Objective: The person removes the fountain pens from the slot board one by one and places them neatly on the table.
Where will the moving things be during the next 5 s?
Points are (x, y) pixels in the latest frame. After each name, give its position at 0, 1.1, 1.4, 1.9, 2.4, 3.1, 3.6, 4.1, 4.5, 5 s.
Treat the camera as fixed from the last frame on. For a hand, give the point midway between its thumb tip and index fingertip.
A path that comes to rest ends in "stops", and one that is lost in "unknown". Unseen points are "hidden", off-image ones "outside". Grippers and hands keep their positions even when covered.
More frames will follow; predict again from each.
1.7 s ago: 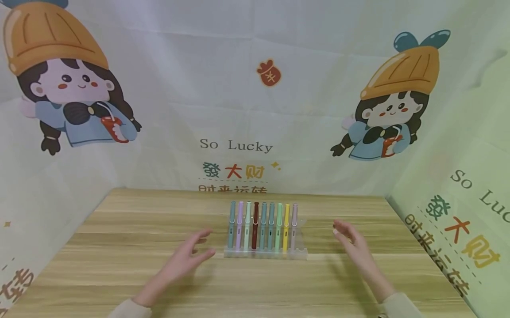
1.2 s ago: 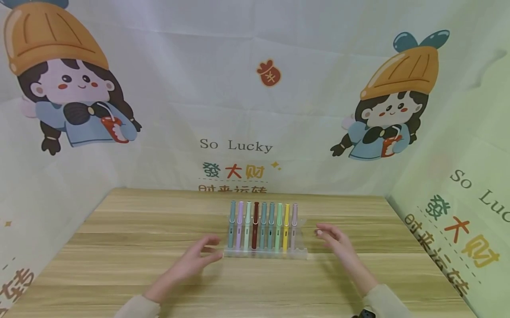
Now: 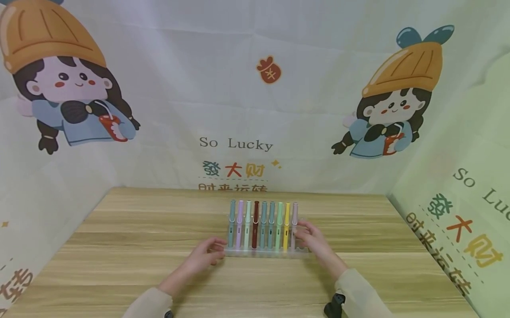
dusty pink fountain pen: (294, 227) (297, 223) (302, 219) (317, 220) (326, 229) (326, 240) (325, 244) stops
right hand: (286, 222) (290, 216) (293, 211) (308, 212) (316, 220) (316, 228) (313, 232) (312, 234) (312, 233) (306, 225)

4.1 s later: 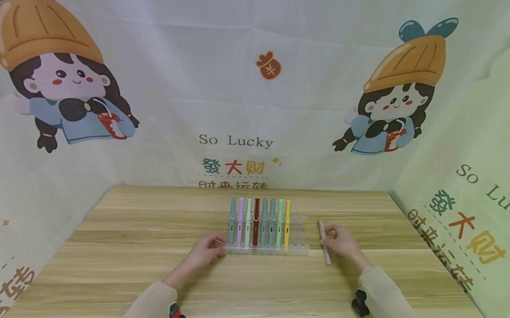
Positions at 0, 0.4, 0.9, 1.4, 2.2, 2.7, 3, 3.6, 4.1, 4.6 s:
yellow fountain pen: (287, 223) (287, 223) (287, 223) (287, 223) (287, 223) (288, 224) (287, 223) (295, 214) (313, 213) (327, 220)
right hand: (313, 231) (312, 230) (307, 222) (293, 219) (283, 217) (281, 216) (281, 215) (288, 205) (304, 205) (317, 211)

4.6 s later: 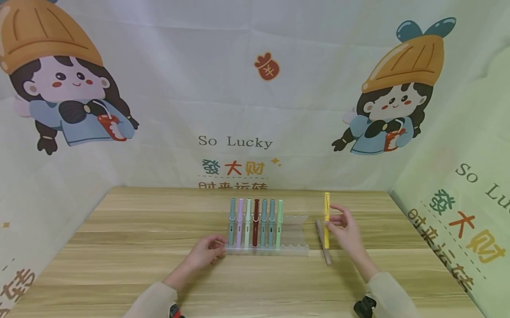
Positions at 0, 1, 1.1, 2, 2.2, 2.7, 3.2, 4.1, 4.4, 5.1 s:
yellow fountain pen: (327, 220) (334, 240) (334, 240) (331, 244) stops
right hand: (317, 211) (321, 227) (321, 227) (318, 232) (318, 231) (319, 231) (320, 226) (293, 221) (283, 219) (274, 219)

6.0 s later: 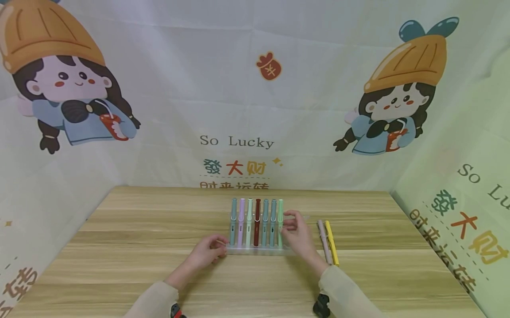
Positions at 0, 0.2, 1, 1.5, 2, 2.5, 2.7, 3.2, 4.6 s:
mint green fountain pen: (280, 223) (281, 223) (301, 216) (319, 221) (334, 226) (345, 237) (345, 241) (343, 244) (339, 243)
right hand: (275, 218) (274, 216) (294, 208) (309, 212) (323, 216) (332, 224) (331, 228) (329, 232) (327, 231)

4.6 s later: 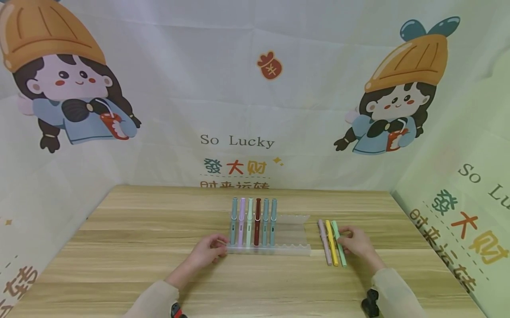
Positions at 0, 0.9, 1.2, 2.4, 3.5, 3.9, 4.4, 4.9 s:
grey-blue fountain pen: (273, 223) (273, 223) (273, 223) (273, 222) (277, 216) (288, 214) (307, 215) (324, 216)
right hand: (327, 230) (309, 223) (295, 223) (268, 217) (272, 207) (282, 205) (299, 206) (315, 208)

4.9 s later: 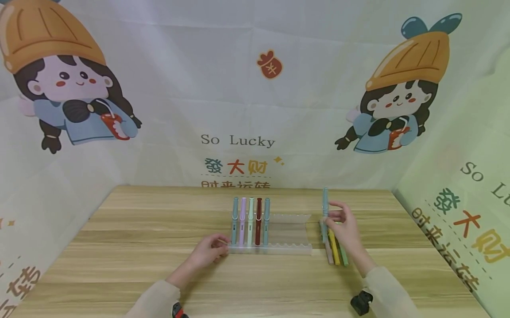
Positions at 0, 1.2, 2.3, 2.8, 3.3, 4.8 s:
grey-blue fountain pen: (325, 216) (355, 232) (351, 243) stops
right hand: (316, 207) (343, 220) (337, 231) (335, 231) (335, 231) (300, 221)

